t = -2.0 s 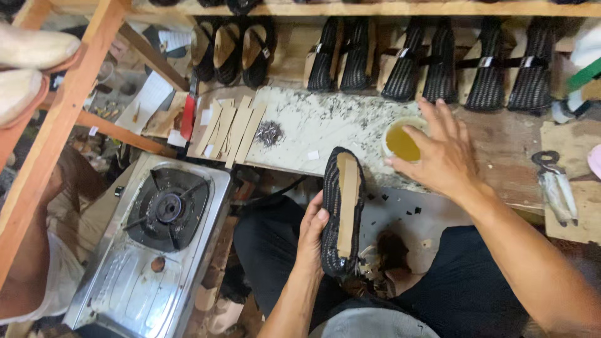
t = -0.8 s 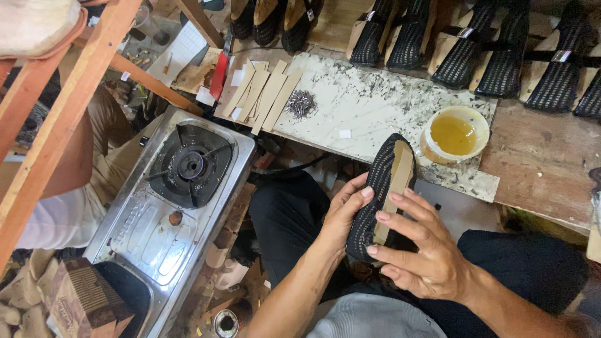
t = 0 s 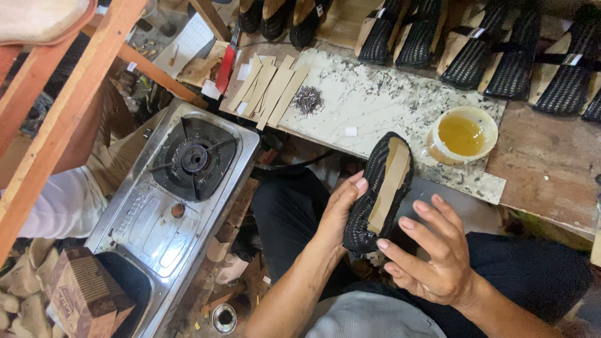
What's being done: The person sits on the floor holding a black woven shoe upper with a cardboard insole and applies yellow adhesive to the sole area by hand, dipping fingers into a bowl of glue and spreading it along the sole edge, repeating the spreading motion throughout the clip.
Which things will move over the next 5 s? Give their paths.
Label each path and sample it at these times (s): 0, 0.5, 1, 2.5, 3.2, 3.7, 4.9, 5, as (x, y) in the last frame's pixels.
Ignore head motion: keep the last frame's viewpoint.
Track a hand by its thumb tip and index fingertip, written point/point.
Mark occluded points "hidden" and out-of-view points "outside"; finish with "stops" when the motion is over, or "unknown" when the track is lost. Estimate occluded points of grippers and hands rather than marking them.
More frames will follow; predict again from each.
black woven shoe with cardboard insole: (380, 192) (374, 190) (370, 191) (369, 230) (374, 232) (366, 235) (387, 240) (387, 241)
left hand: (363, 183)/(377, 169) (365, 185)/(364, 164) (359, 190)/(357, 165) (364, 197)/(383, 178) (369, 202)/(383, 181) (356, 205)/(369, 183) (384, 215)/(396, 184) (387, 220)/(397, 187)
right hand: (382, 267)/(375, 248) (376, 272)/(371, 251) (372, 268)/(365, 243) (384, 244)/(373, 207) (386, 247)/(375, 235) (413, 204)/(410, 192) (403, 238)/(396, 216) (414, 226)/(409, 205)

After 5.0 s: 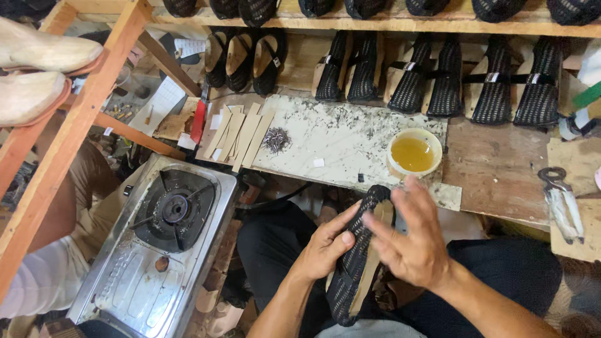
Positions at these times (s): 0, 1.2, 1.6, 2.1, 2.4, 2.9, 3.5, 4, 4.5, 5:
black woven shoe with cardboard insole: (359, 256) (335, 237) (333, 237) (357, 221) (357, 227) (359, 231) (357, 228) (356, 225) (336, 233) (339, 234)
left hand: (354, 237)/(361, 205) (294, 223)/(336, 209) (298, 235)/(320, 206) (329, 217)/(344, 193) (331, 216)/(347, 194) (334, 218)/(355, 200) (330, 214)/(347, 193) (334, 227)/(344, 196) (312, 239)/(322, 201) (314, 220)/(323, 201)
right hand: (375, 238)/(366, 219) (406, 206)/(396, 184) (400, 177)/(416, 165) (350, 296)/(337, 262) (351, 291)/(336, 269) (352, 293)/(336, 271) (354, 300)/(343, 281) (351, 288)/(341, 265) (390, 182)/(405, 154) (393, 207)/(393, 215)

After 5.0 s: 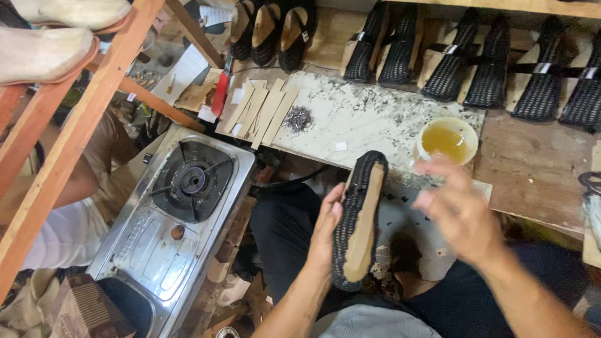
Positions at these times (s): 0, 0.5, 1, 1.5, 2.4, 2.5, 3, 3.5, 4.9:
black woven shoe with cardboard insole: (360, 222) (374, 219) (376, 224) (356, 229) (379, 235) (381, 236) (380, 241) (375, 241) (368, 239)
left hand: (336, 205)/(345, 186) (351, 208)/(358, 186) (351, 222)/(360, 195) (329, 213)/(347, 191) (363, 218)/(374, 196) (364, 220)/(374, 196) (363, 225)/(374, 200) (360, 227)/(369, 202) (352, 228)/(364, 202)
right hand: (422, 199)/(420, 208) (370, 269)/(359, 247) (382, 248)/(373, 230) (404, 211)/(405, 199) (394, 232)/(389, 203) (398, 228)/(392, 202) (404, 219)/(402, 184) (397, 230)/(388, 213) (404, 208)/(402, 187)

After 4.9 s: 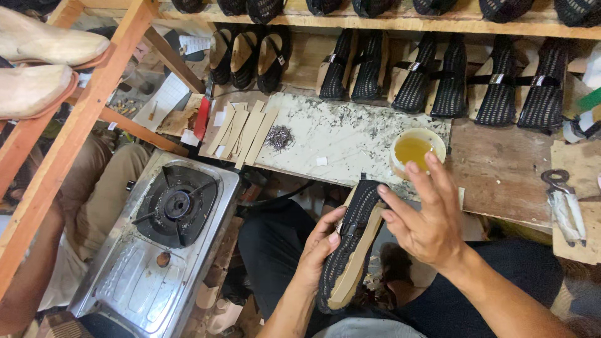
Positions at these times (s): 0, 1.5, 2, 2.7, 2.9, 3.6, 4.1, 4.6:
black woven shoe with cardboard insole: (352, 246) (353, 253) (355, 242) (344, 236) (355, 236) (352, 227) (359, 239) (362, 205)
left hand: (335, 236)/(346, 211) (325, 254)/(348, 228) (334, 244)/(350, 216) (320, 237)/(339, 209) (328, 239)/(351, 209) (326, 231)/(342, 202) (334, 246)/(349, 210) (316, 223)/(333, 209)
right hand: (381, 212)/(377, 192) (396, 177)/(411, 160) (373, 236)/(365, 215) (416, 172)/(421, 184) (416, 202)/(392, 196) (355, 301)/(344, 273) (411, 199)/(398, 185) (467, 172)/(458, 139)

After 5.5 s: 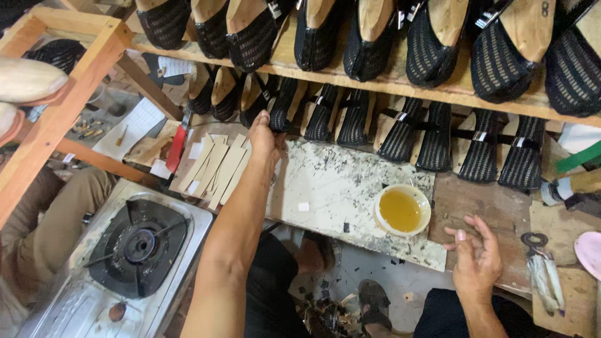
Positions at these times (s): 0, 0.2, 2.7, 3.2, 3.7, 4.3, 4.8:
black woven shoe with cardboard insole: (256, 94) (256, 94) (256, 94) (256, 94) (258, 92) (264, 215) (329, 315)
right hand: (461, 235)/(474, 218) (458, 233)/(471, 217) (456, 235)/(460, 225) (439, 217)/(450, 202) (434, 214)/(439, 200) (437, 224)/(442, 211) (385, 257)/(399, 232)

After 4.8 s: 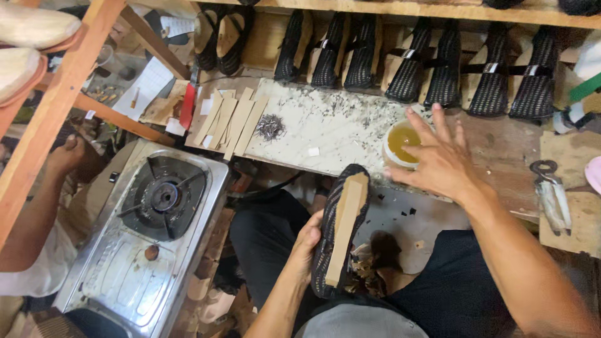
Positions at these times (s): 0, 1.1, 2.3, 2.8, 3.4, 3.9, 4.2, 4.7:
black woven shoe with cardboard insole: (339, 231) (356, 218) (363, 199) (365, 206) (362, 207) (347, 201) (346, 199) (350, 209)
left hand: (314, 230)/(338, 210) (332, 210)/(346, 193) (342, 199)/(350, 179) (347, 197)/(357, 183) (341, 196)/(359, 186) (326, 193)/(342, 178) (332, 201)/(334, 179) (334, 213)/(335, 186)
right hand: (389, 171)/(403, 150) (379, 243)/(364, 233) (361, 259)/(349, 238) (360, 272)/(349, 255) (354, 271)/(343, 257) (353, 276)/(344, 255) (352, 280)/(341, 257) (351, 259)/(340, 239)

